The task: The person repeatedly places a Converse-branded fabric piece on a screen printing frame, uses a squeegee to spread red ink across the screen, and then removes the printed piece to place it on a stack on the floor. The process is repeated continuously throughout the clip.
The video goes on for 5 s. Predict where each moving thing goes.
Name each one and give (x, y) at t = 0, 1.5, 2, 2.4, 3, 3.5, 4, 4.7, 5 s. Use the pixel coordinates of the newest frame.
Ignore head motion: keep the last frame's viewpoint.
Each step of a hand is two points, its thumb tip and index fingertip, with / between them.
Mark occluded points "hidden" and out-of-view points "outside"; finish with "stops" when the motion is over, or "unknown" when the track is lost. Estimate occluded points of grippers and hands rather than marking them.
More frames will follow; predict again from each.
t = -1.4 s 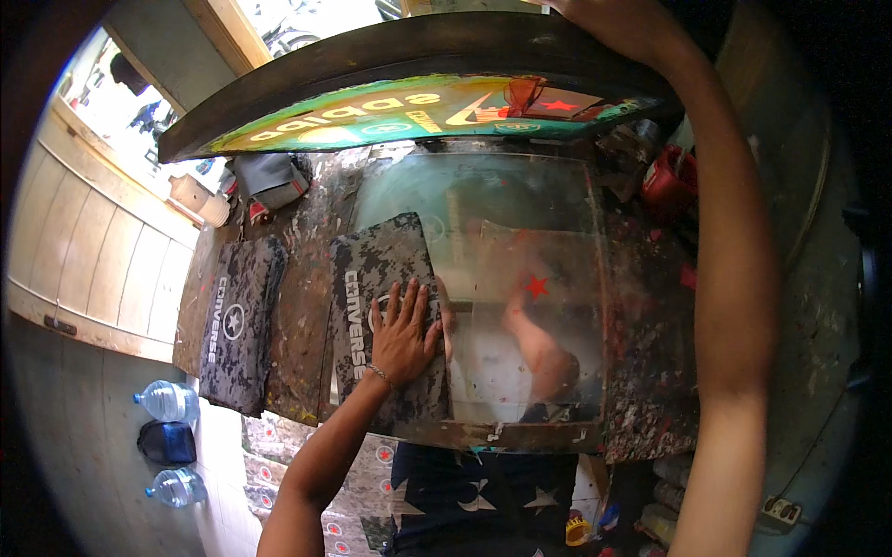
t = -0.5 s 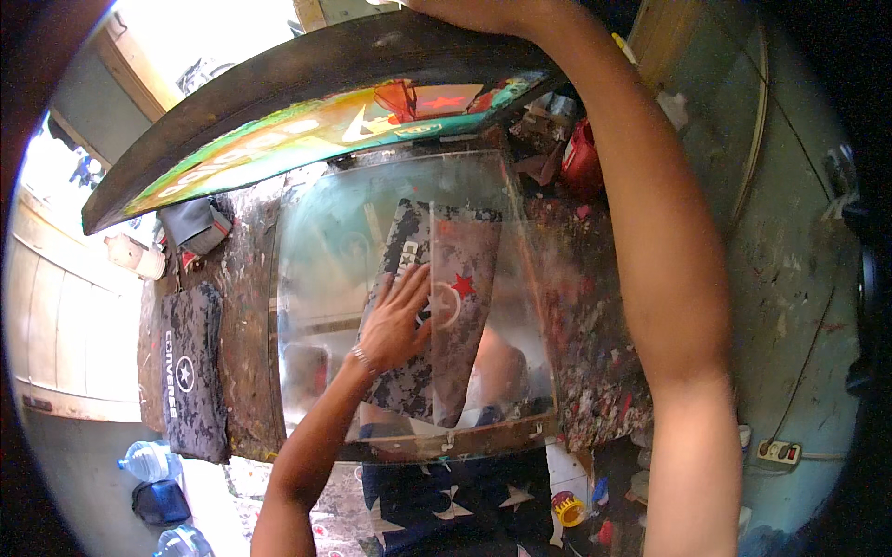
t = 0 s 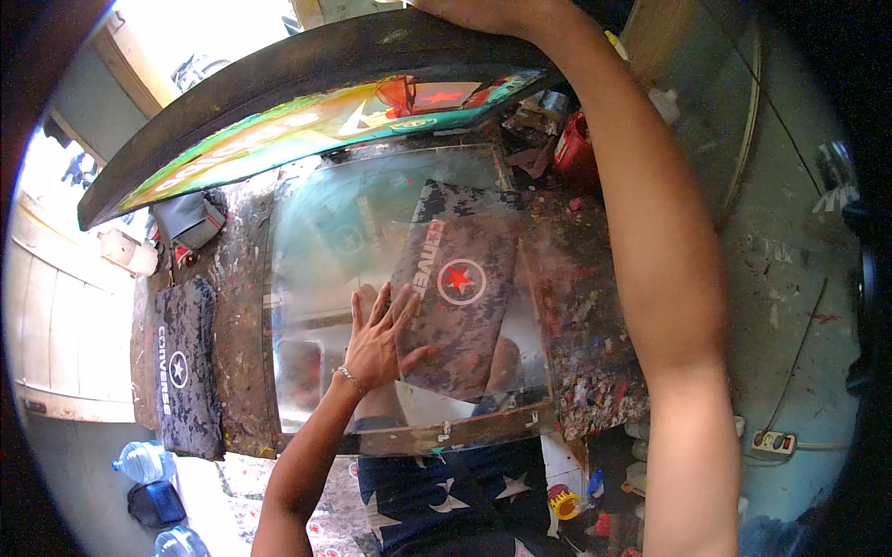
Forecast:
clear plastic sheet with red star: (477, 302) (483, 281) (532, 308) (527, 284) (503, 289) (476, 299) stops
left hand: (428, 351)/(413, 295) (451, 331)/(455, 329) (492, 358)/(493, 319) (487, 369)/(480, 323) (500, 366)/(494, 328) (398, 356)/(385, 310) stops
right hand: outside outside outside/(439, 3) outside/(436, 0) outside outside/(438, 3) stops

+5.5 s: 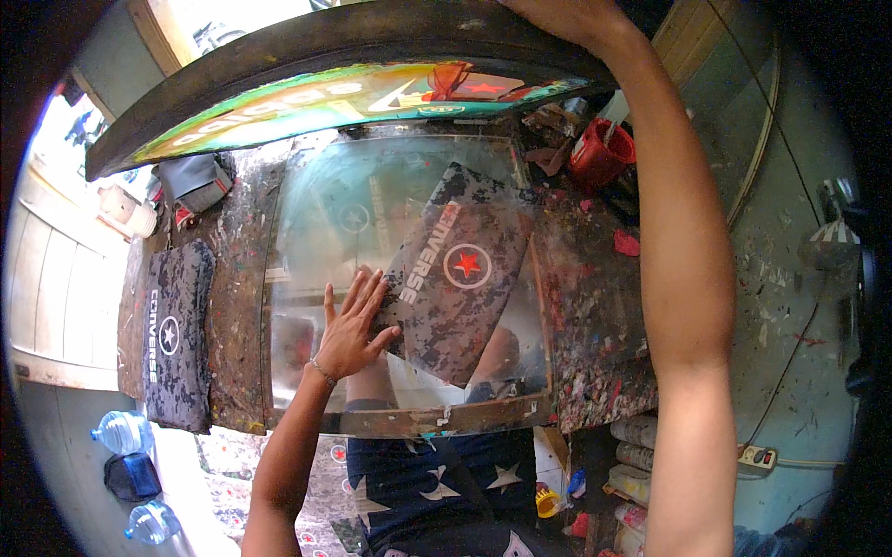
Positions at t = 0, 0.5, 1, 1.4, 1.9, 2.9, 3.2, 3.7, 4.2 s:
grey camouflage Converse fabric piece: (459, 270) (442, 369) (442, 369) (442, 369) (440, 368) (443, 373) (443, 374) (448, 365) (448, 365)
screen printing frame: (353, 95) (348, 114) (377, 238) (381, 236) (379, 237) stops
small squeegee: hidden (469, 28) (473, 322) (475, 324) (480, 327) (480, 327) (480, 327) (480, 327) (467, 291)
clear plastic sheet with red star: (485, 287) (593, 281) (566, 274) stops
left hand: (394, 329)/(382, 282) (550, 320)/(514, 244) (402, 364)/(380, 340) (396, 369)/(379, 344) (399, 367)/(381, 342) (402, 367)/(381, 344) (400, 366)/(377, 343) (399, 371)/(376, 346) (406, 366)/(381, 344)
right hand: outside/(506, 4) (450, 30)/(496, 36) (466, 359)/(478, 322) (470, 362)/(477, 321) (428, 415)/(432, 374) (428, 416)/(437, 373) (434, 417)/(438, 378) (455, 404)/(453, 373) (486, 293)/(474, 276)

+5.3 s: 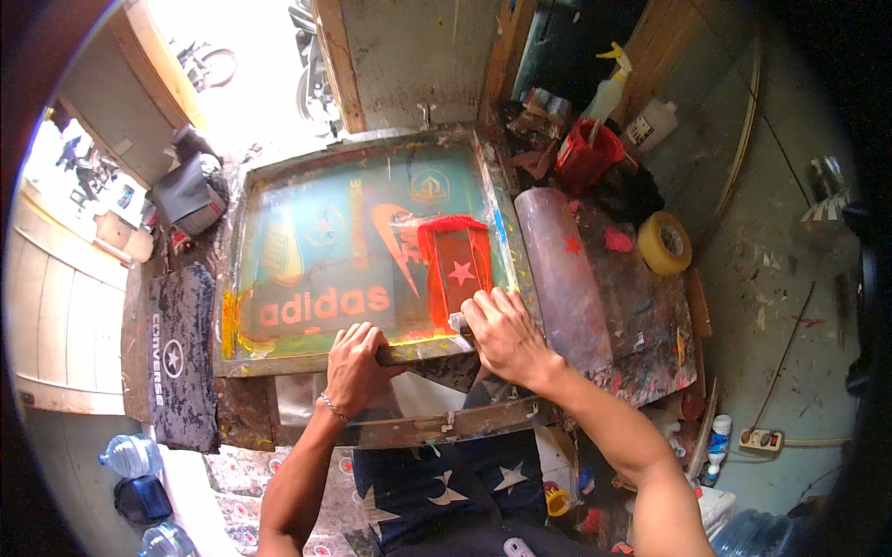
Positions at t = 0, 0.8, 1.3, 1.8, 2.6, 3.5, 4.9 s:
grey camouflage Converse fabric piece: (449, 372) (381, 366) (311, 502) outside outside hidden hidden
screen printing frame: (369, 251) (293, 141) hidden hidden (356, 123) (326, 99) (307, 97)
small squeegee: (463, 322) (471, 28) hidden hidden hidden outside outside
left hand: (405, 369)/(381, 346) (361, 452)/(343, 434) (300, 551)/(295, 540) outside (289, 548)/(283, 548) (219, 380)/(198, 362) (167, 372)/(170, 375)
right hand: (471, 330)/(475, 315) (447, 22)/(477, 21) unknown

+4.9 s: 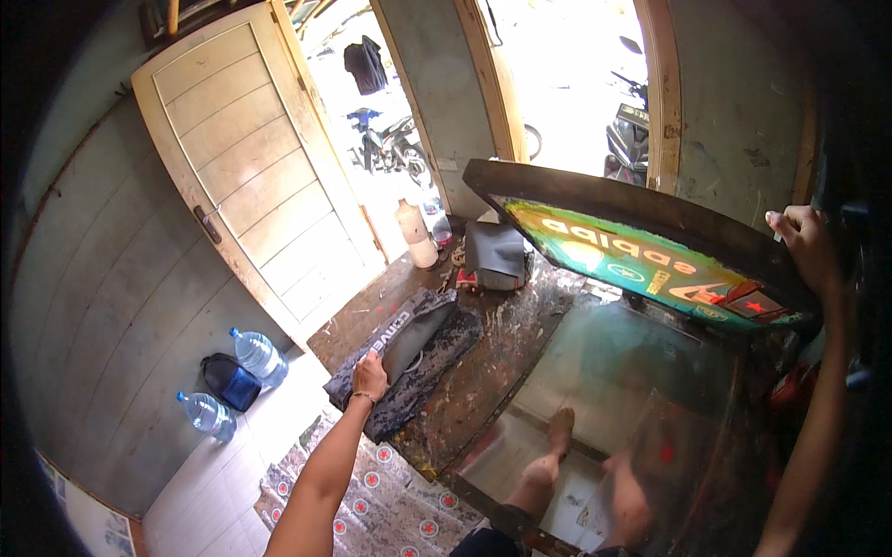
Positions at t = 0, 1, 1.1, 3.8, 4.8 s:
small squeegee: (776, 221) (794, 227) (792, 228) hidden (780, 211)
left hand: (380, 356)/(378, 359) (395, 354)/(389, 369) (396, 354)/(389, 370) (423, 376)/(423, 371) (413, 385)/(411, 381)
right hand: (773, 212)/(793, 238) (790, 217)/(802, 230) (789, 218)/(803, 234) (790, 202)/(795, 220) (773, 202)/(790, 225)

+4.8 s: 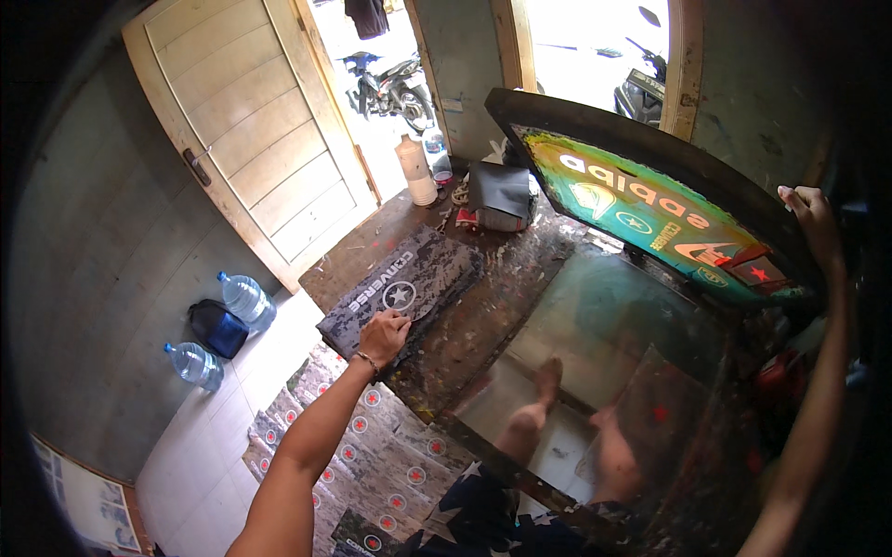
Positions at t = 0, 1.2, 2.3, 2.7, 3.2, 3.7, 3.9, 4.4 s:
grey camouflage Converse fabric piece: (400, 295) (527, 416) (522, 410) (523, 411) (535, 401) (599, 406) (606, 406) (626, 410)
screen printing frame: (649, 209) (668, 220) (668, 216) (669, 215) (681, 219) (700, 231) stops
small squeegee: (789, 196) (775, 191) (771, 192) (771, 193) hidden hidden hidden hidden
left hand: (409, 324)/(407, 319) (589, 399)/(582, 373) (573, 376)/(562, 376) (586, 386)/(578, 380) (606, 380)/(602, 340) (674, 406)/(683, 366) (644, 403)/(661, 365) (625, 456)/(655, 423)
right hand: (783, 187)/(796, 213) (776, 189)/(785, 210) (771, 184)/(784, 214) (770, 187)/(785, 217) (770, 179)/(777, 199) (778, 176)/(787, 200) stops

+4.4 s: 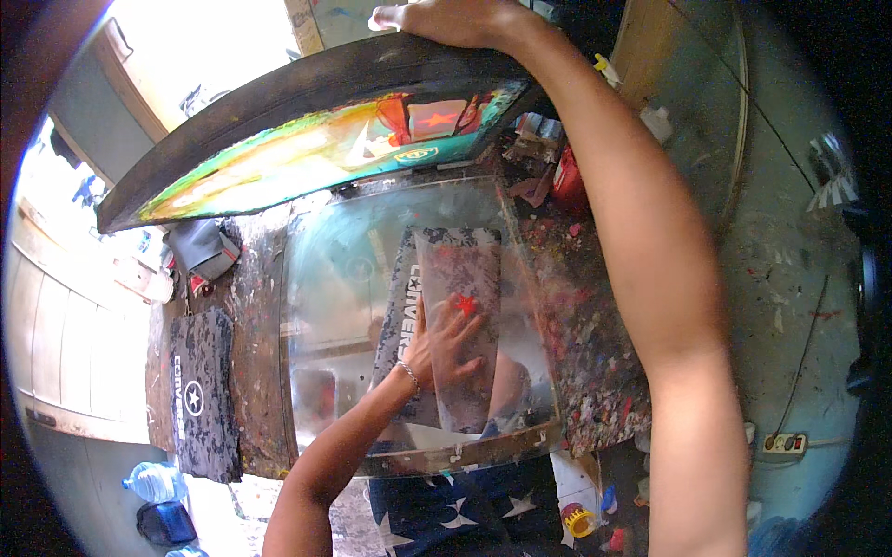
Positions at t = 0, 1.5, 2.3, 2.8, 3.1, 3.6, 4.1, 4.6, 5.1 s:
grey camouflage Converse fabric piece: (439, 327) (462, 315) (458, 312) (453, 307) (456, 309) stops
left hand: (477, 363)/(480, 315) (419, 362)/(411, 314) (405, 381)/(387, 328) (407, 379)/(392, 330) unknown
right hand: (377, 13)/(429, 13) (384, 8)/(430, 18) (382, 11)/(418, 16) (378, 13)/(412, 13) (380, 7)/(412, 14) (383, 11)/(419, 18) (384, 9)/(407, 14) (380, 10)/(395, 18) (385, 11)/(406, 21)

